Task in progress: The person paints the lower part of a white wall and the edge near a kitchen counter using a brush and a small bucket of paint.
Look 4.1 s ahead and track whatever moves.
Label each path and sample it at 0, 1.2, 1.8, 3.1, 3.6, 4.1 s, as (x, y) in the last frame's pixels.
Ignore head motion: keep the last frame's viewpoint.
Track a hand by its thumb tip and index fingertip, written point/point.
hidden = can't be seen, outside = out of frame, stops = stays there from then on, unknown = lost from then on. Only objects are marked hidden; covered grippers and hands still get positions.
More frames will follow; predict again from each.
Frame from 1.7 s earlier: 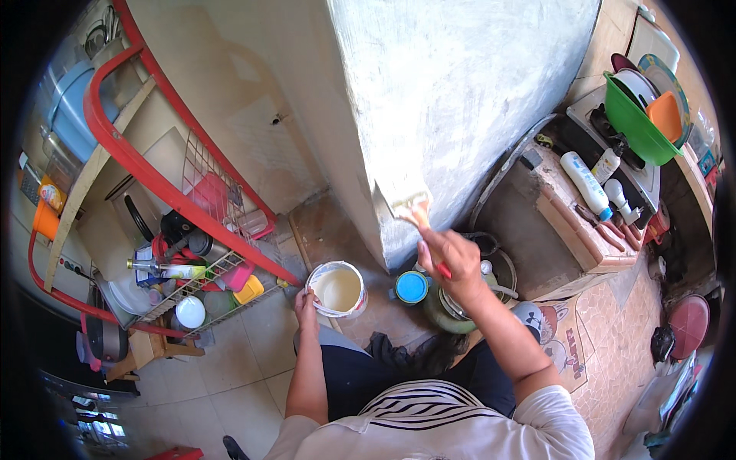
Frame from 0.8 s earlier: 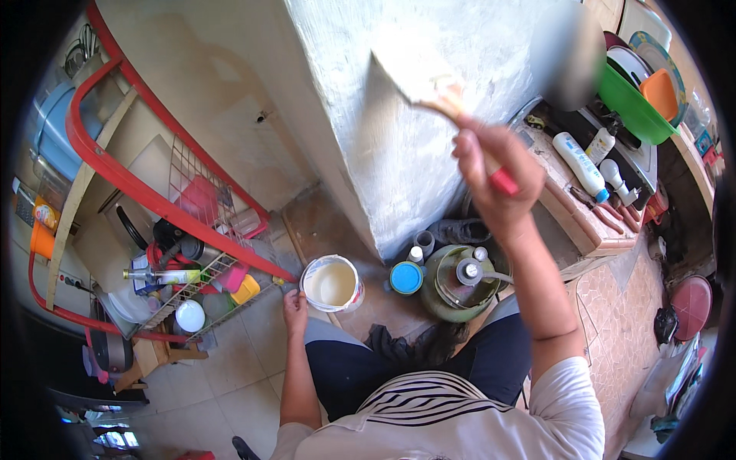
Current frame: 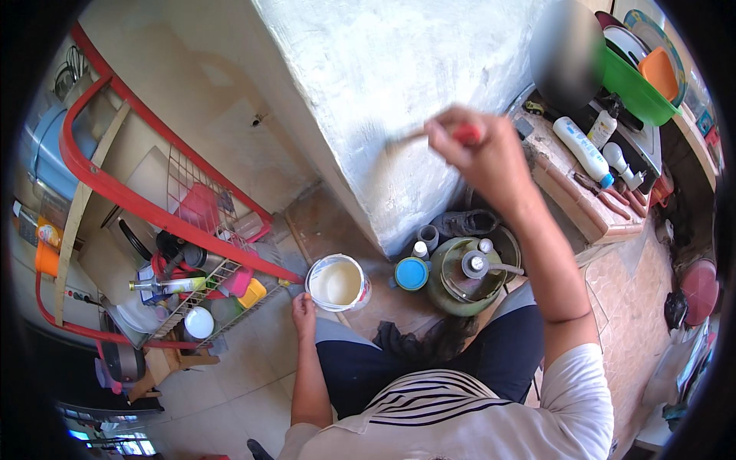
paintbrush with red-tipped wooden handle: (414, 138) (402, 228) (405, 233) (368, 47) (416, 238) (422, 132)
right hand: (433, 135)/(436, 131) (407, 236)/(406, 231) (406, 239)/(407, 235) (394, 88)/(393, 59) (429, 256)/(429, 246) (445, 138)/(448, 135)

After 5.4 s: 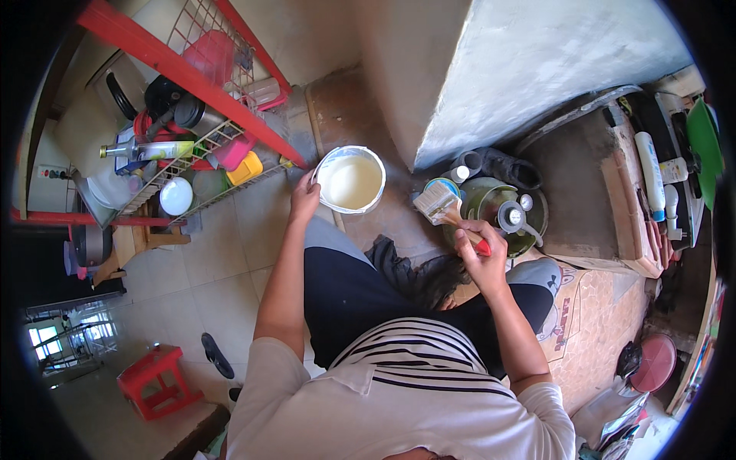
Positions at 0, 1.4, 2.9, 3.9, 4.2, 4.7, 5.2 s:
paintbrush with red-tipped wooden handle: (449, 214) (377, 203) hidden hidden hidden hidden hidden
small white paint bucket: (350, 181) (371, 205) outside outside outside outside outside
left hand: (317, 184)/(314, 171) (339, 200)/(332, 194) outside unknown
right hand: (458, 233)/(461, 228) (375, 204)/(379, 201) unknown

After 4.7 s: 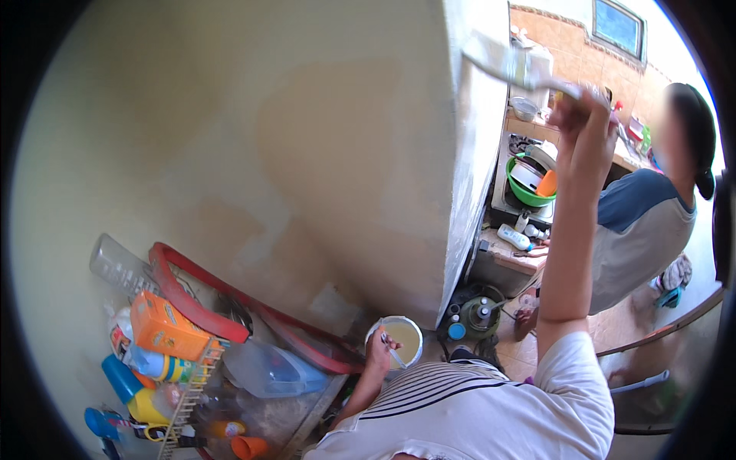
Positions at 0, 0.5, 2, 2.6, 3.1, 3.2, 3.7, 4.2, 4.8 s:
paintbrush with red-tipped wooden handle: (531, 76) (523, 208) (389, 295) (365, 280) (356, 275) (358, 274) (357, 268) (308, 253) (403, 304)
small white paint bucket: (397, 342) (393, 344) (392, 360) (389, 346) (384, 340) (384, 339) (385, 338) (387, 341) (389, 342)
left hand: (379, 327)/(385, 333) (389, 330)/(393, 335) (391, 346)/(401, 350) (383, 332)/(391, 336) (380, 327)/(387, 329) (379, 326)/(386, 328) (381, 325)/(388, 329) (382, 330)/(389, 332) (377, 332)/(385, 333)
right hand: (586, 99)/(573, 95) (575, 211)/(566, 208) (405, 287)/(404, 286) (384, 277)/(380, 271) (380, 271)/(376, 266) (381, 271)/(377, 266) (375, 272)/(371, 261) (324, 262)/(319, 250) (418, 309)/(416, 302)

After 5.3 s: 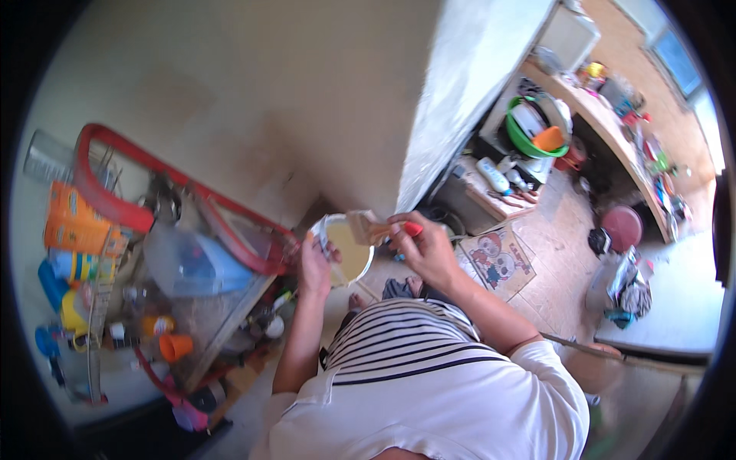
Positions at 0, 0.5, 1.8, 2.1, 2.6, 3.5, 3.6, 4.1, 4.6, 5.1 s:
paintbrush with red-tipped wooden handle: (377, 229) (338, 229) (372, 227) (386, 225) (453, 208) (487, 140) (500, 126) (457, 173) (470, 158) (468, 138)
small white paint bucket: (343, 250) (344, 246) (357, 244) (364, 240) (361, 243) (360, 256) (360, 258) (357, 261) stops
left hand: (308, 230)/(329, 230) (283, 227)/(330, 228) (279, 230)/(328, 227) (281, 224)/(330, 224) (283, 229)/(323, 233) (294, 240)/(324, 250) (294, 241)/(324, 251) (293, 245)/(322, 254) stops
right hand: (398, 230)/(396, 224) (343, 233)/(347, 229) (396, 214)/(384, 220) (428, 214)/(411, 217) (488, 210)/(478, 209) (509, 148)/(497, 146) (525, 138)/(511, 134) (479, 185)/(470, 183) (485, 162)/(477, 163) (499, 159)/(485, 151)

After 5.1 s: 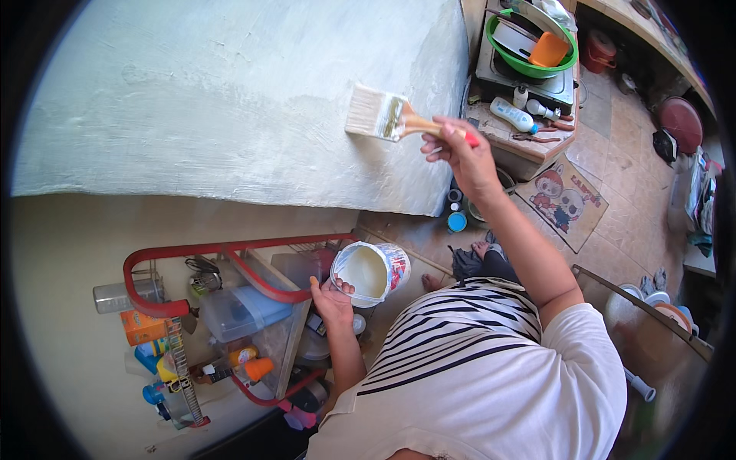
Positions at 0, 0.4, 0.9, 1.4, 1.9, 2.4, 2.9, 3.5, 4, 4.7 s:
paintbrush with red-tipped wooden handle: (403, 121) (435, 163) (434, 149) (452, 107) (428, 159) (436, 119) (406, 217) (421, 130) (390, 221) (403, 144)
small white paint bucket: (369, 273) (367, 274) (372, 272) (373, 276) (376, 278) (384, 283) (391, 280) (394, 293) (390, 309) (391, 312)
left hand: (309, 278)/(335, 278) (308, 277)/(334, 278) (313, 276)/(337, 278) (317, 279)/(340, 281) (318, 284)/(342, 286) (327, 289)/(352, 290) (336, 291)/(359, 292) (343, 303)/(364, 304) (346, 316)/(365, 317) (349, 316)/(366, 319)
right hand: (451, 127)/(436, 122) (462, 169)/(453, 166) (440, 147)/(442, 151) (479, 125)/(472, 119) (459, 163)/(449, 153) (456, 146)/(454, 131) (435, 231)/(421, 216) (445, 165)/(440, 143) (426, 234)/(411, 215) (426, 179)/(422, 157)

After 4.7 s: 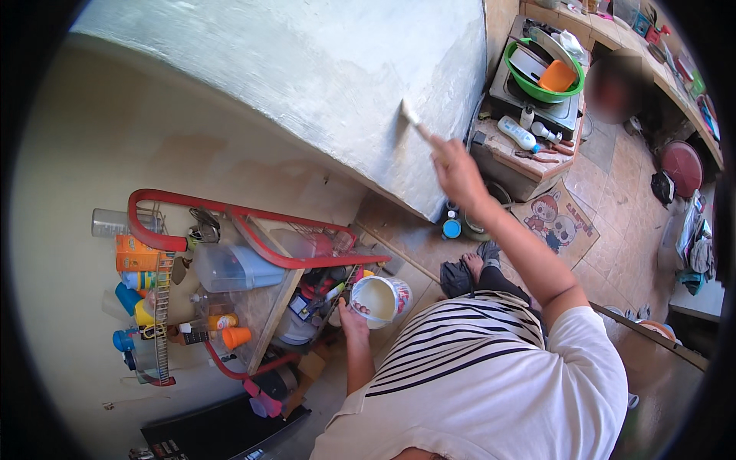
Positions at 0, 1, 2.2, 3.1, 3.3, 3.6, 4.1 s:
paintbrush with red-tipped wooden handle: (420, 127) (419, 99) (356, 154) (338, 148) (326, 151) (394, 50) (297, 132)
left hand: (338, 297)/(353, 303) (342, 294)/(356, 300) (346, 291)/(359, 298) stops
right hand: (435, 159)/(434, 140) (443, 130)/(439, 109) (396, 192)/(383, 163) (390, 184)/(371, 156) (387, 171)/(363, 147) (432, 70)/(422, 51) (360, 168)/(341, 137)

